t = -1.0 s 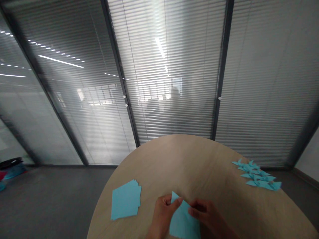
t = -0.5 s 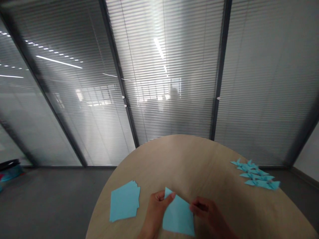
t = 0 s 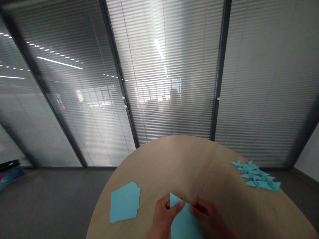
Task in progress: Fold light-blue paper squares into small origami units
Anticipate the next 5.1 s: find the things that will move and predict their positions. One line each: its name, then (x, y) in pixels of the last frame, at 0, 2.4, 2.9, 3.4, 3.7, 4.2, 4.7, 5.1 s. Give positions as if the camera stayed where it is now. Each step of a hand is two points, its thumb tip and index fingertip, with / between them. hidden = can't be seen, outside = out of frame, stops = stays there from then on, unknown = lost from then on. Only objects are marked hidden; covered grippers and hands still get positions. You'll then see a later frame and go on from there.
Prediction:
light-blue folded paper: (184, 220) (190, 216) (182, 204) (183, 204) (187, 208) (191, 207) stops
right hand: (189, 209)/(194, 217) (198, 201)/(189, 192) (188, 221)/(186, 217) (190, 216)/(192, 215) (190, 208)/(194, 210) (192, 207)/(194, 199) (192, 207)/(193, 190) (192, 206)/(193, 192)

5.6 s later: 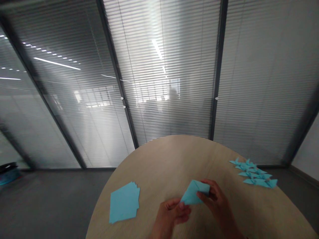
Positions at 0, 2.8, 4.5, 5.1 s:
light-blue folded paper: (194, 193) (193, 197) (188, 205) (186, 201)
left hand: (185, 204)/(187, 205) (184, 201)/(188, 214) (194, 218)/(196, 233) (191, 210)/(195, 227)
right hand: (198, 192)/(201, 183) (195, 198)/(197, 195) (190, 215)/(188, 199) (189, 210)/(187, 201)

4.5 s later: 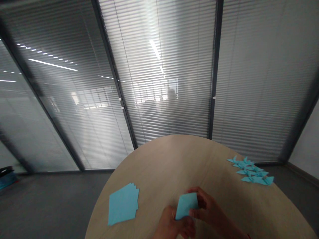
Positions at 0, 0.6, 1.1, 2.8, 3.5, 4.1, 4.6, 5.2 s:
light-blue folded paper: (187, 204) (185, 201) (183, 199) (188, 193) (184, 198) (182, 202) (179, 198) (178, 197)
left hand: (193, 217)/(195, 232) (190, 209)/(194, 226) (190, 208)/(193, 221) (187, 212)/(181, 193) (179, 197)/(182, 196) (183, 202)/(183, 199) (178, 200)/(178, 193) (175, 200)/(176, 198)
right hand: (190, 214)/(187, 198) (188, 209)/(186, 200) (189, 204)/(189, 195) (189, 202)/(190, 192) (189, 205)/(188, 192) (193, 207)/(181, 199) (191, 209)/(184, 211) (188, 218)/(185, 223)

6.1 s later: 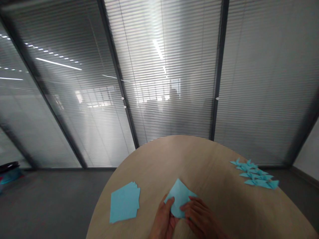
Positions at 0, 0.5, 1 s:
left hand: (175, 196)/(177, 197) (178, 195)/(184, 196) (190, 210)/(184, 197)
right hand: (187, 217)/(182, 218) (190, 205)/(191, 208) (191, 204)/(195, 208)

